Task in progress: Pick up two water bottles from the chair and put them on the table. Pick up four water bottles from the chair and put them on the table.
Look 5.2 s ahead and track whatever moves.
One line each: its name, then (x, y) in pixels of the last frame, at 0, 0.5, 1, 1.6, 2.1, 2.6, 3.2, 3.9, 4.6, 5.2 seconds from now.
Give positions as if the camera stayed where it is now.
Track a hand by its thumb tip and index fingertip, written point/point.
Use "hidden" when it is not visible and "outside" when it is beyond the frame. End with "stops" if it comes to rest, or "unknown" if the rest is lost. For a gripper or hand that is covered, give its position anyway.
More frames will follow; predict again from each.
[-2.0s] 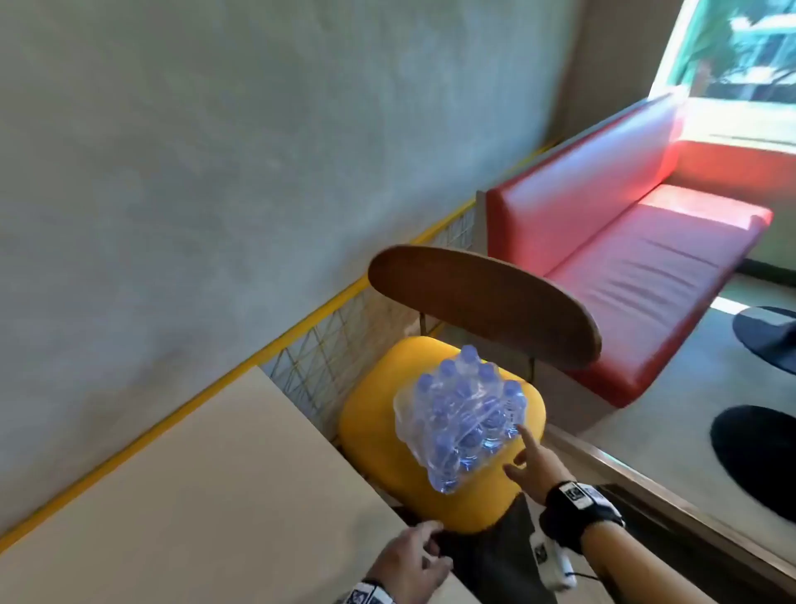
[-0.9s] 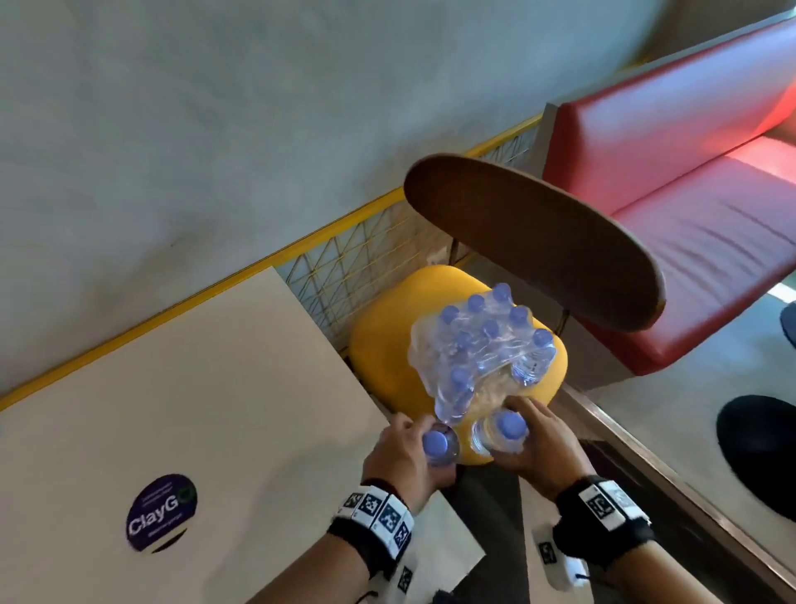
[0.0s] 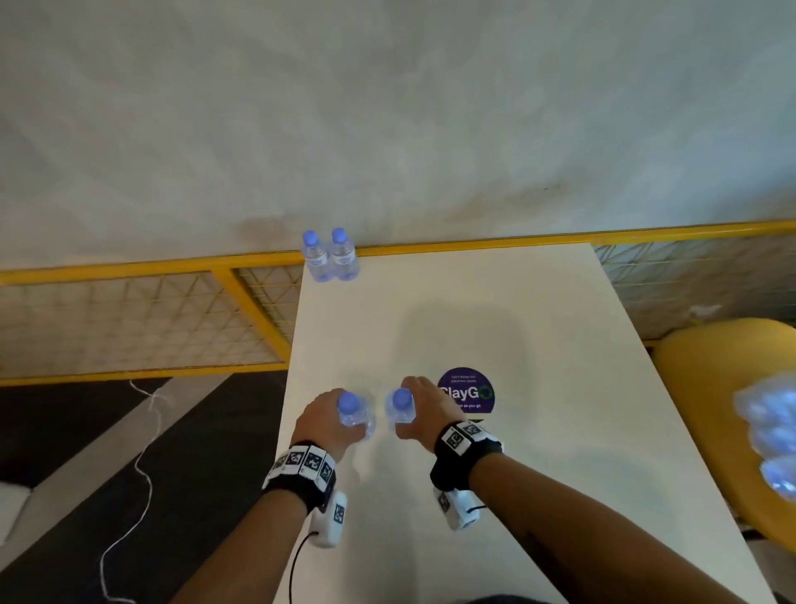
small water bottle with blue cap: (354, 413) (354, 399) (347, 396) stops
small water bottle with blue cap: (400, 407) (389, 396) stops
small water bottle with blue cap: outside outside outside outside outside outside (548, 456) (348, 439) (347, 437) (340, 431)
small water bottle with blue cap: outside outside outside outside outside outside (678, 478) (394, 445) (377, 439) (491, 447)
left hand: (368, 430)/(356, 411) (367, 406)/(354, 402) (498, 449)/(494, 446) outside outside/(787, 464) outside (566, 489)/(557, 455) (371, 457)/(356, 437) (371, 460)/(340, 429) (657, 487)/(634, 484)
right hand: (397, 431)/(404, 398) (379, 421)/(387, 388) (536, 448)/(537, 437) outside outside outside (652, 514)/(635, 468) (395, 468)/(404, 451) (382, 470)/(400, 424) (670, 491)/(676, 482)

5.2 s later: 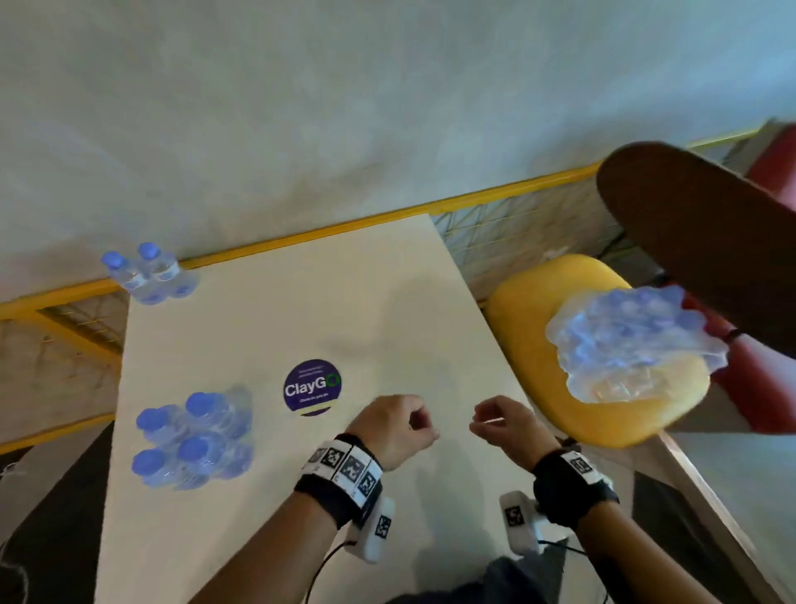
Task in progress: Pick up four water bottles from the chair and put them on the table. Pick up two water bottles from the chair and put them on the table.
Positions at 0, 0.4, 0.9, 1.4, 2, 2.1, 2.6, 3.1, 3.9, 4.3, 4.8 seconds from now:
small water bottle with blue cap: hidden hidden (619, 341) (621, 389) (297, 396) (262, 397) (238, 407) (234, 401) (258, 399) (272, 398) hidden
small water bottle with blue cap: hidden hidden (674, 333) (682, 378) (400, 441) (348, 447) (236, 446) (211, 445) (250, 439) (269, 436) hidden
left hand: (438, 433)/(423, 435) (631, 431)/(607, 384) (630, 357)/(608, 346) (637, 414)/(611, 378) (311, 414)/(290, 389) (275, 415)/(257, 389) (244, 427)/(240, 396) (225, 413)/(238, 389) (298, 373)/(307, 365) (570, 430)/(570, 421) (644, 348)/(638, 355)
right hand: (471, 429)/(478, 419) (640, 392)/(651, 377) (625, 349)/(634, 339) (636, 403)/(661, 385) (397, 472)/(400, 431) (351, 475)/(355, 433) (263, 468)/(265, 426) (243, 464)/(252, 417) (364, 435)/(373, 419) (624, 405)/(632, 400) (646, 350)/(651, 360)

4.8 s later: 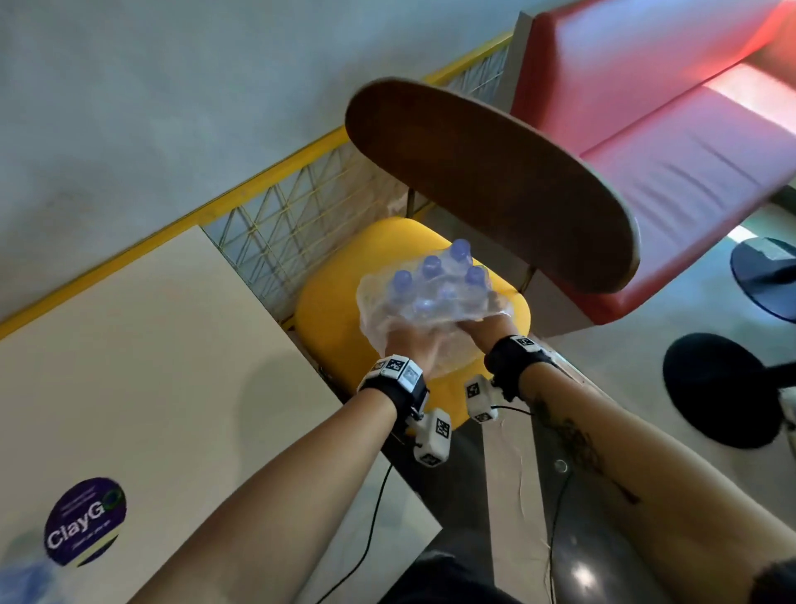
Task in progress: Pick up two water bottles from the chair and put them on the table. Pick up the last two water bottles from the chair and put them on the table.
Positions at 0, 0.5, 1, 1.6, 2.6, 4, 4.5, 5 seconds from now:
small water bottle with blue cap: (402, 295) (419, 312) (365, 397) outside outside hidden hidden hidden
small water bottle with blue cap: (475, 290) (460, 316) (454, 397) outside outside hidden hidden hidden
small water bottle with blue cap: (432, 276) (432, 276) (432, 276) (432, 276) (432, 276) (432, 276) (430, 289) (422, 311)
small water bottle with blue cap: (459, 259) (459, 259) (459, 259) (459, 259) (459, 259) (459, 259) (464, 260) (452, 275)
left hand: (441, 332)/(434, 344) (433, 317)/(411, 318) (383, 401)/(360, 385) outside outside (442, 366)/(427, 349) (406, 361)/(405, 334) (442, 315)/(421, 306)
right hand: (455, 321)/(468, 325) (445, 324)/(455, 314) (446, 398)/(466, 386) outside/(91, 580) outside/(29, 596) (463, 323)/(468, 310) (455, 307)/(458, 315) (448, 300)/(453, 300)

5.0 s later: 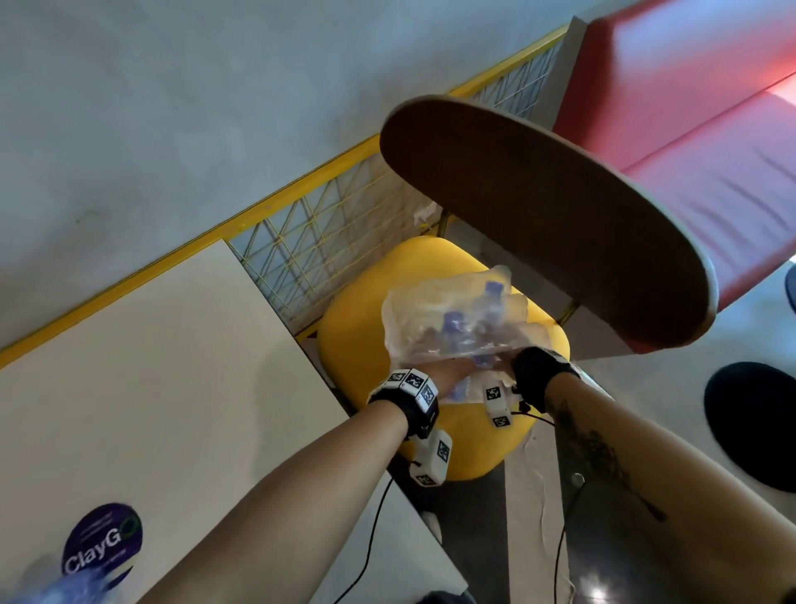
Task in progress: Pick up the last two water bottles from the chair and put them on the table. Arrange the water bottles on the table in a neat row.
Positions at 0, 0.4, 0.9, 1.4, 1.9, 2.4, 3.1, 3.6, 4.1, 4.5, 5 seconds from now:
small water bottle with blue cap: (455, 349) (453, 436) (194, 579) outside (72, 591) (58, 595) outside stops
small water bottle with blue cap: (491, 314) (512, 403) (412, 592) outside outside outside hidden hidden outside stops
left hand: (479, 358)/(454, 342) (475, 440)/(456, 417) outside/(186, 566) outside outside/(60, 577) outside/(42, 591) outside outside outside outside outside
right hand: (483, 336)/(489, 338) (492, 382)/(500, 403) (402, 598)/(406, 591) outside outside outside/(97, 601) outside outside outside outside outside

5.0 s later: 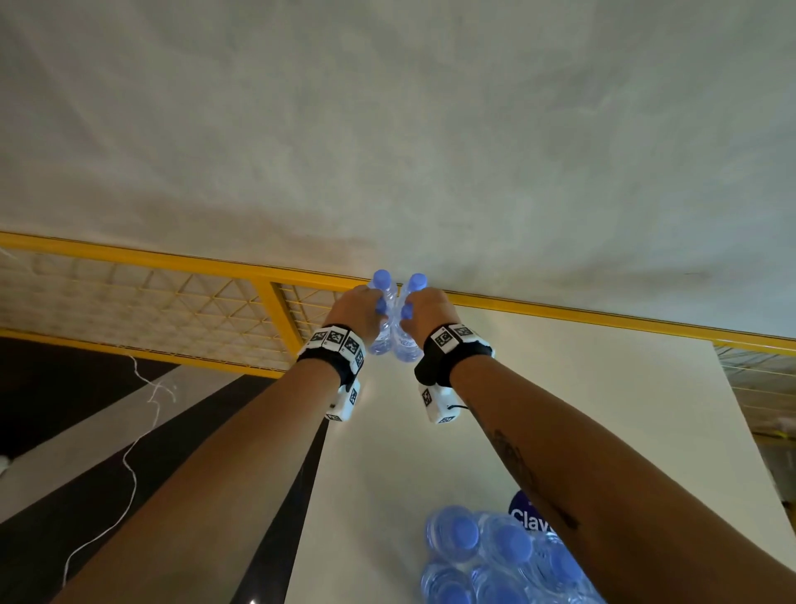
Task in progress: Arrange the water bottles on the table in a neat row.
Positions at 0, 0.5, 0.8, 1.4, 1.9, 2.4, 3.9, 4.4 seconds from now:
small water bottle with blue cap: (454, 533) (454, 533) (454, 533) (461, 522) (475, 356) (442, 315) (450, 306) (450, 306)
small water bottle with blue cap: (448, 588) (448, 588) (448, 588) (446, 602) (463, 439) (450, 367) (448, 345) (448, 345)
small water bottle with blue cap: (500, 590) (500, 590) (500, 590) (500, 590) (500, 590) (500, 590) (500, 590) outside
left hand: (380, 310)/(377, 305) (383, 332)/(371, 291) (432, 468)/(419, 441) (465, 544)/(451, 525) (482, 349)/(466, 345) (443, 310)/(435, 306) (499, 464)/(491, 443) (516, 564)/(524, 528)
right hand: (411, 316)/(413, 315) (411, 362)/(425, 339) (461, 534)/(454, 508) outside/(468, 596) (477, 430)/(479, 424) (460, 354)/(456, 343) (512, 528)/(503, 498) outside/(508, 601)

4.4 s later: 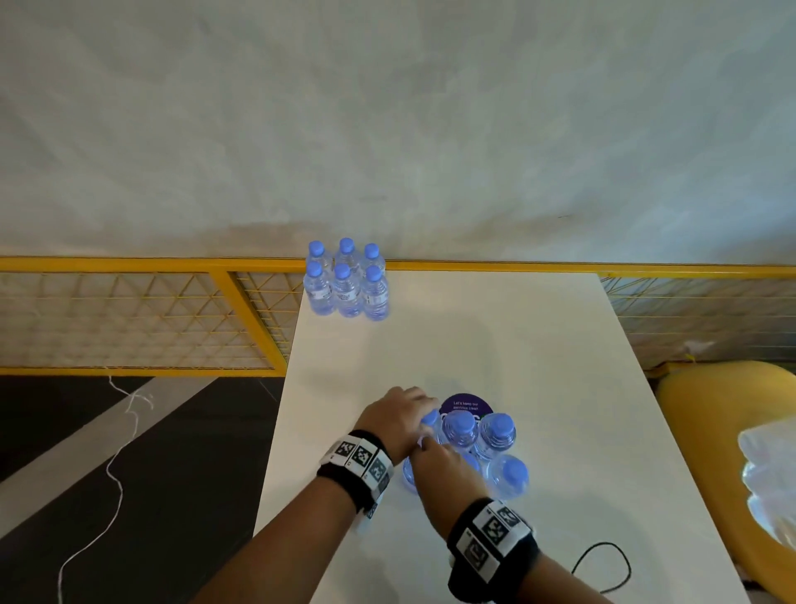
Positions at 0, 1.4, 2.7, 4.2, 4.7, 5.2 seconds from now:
small water bottle with blue cap: (429, 423) (398, 270) (402, 261) stops
small water bottle with blue cap: (414, 471) (403, 305) (402, 282) stops
small water bottle with blue cap: (460, 431) (460, 431) (460, 431) (434, 281) (429, 266) (428, 264)
small water bottle with blue cap: (469, 466) (469, 466) (469, 466) (448, 328) (432, 305) (428, 299)
left hand: (428, 429)/(436, 407) (397, 265)/(396, 264) (427, 322)/(433, 310) (436, 272)/(437, 267) (434, 269)/(422, 267) (424, 265)/(421, 268)
right hand: (439, 473)/(422, 451) (409, 288)/(410, 287) (425, 339)/(434, 326) (449, 316)/(452, 313) (437, 286)/(436, 283) (430, 283)/(432, 277)

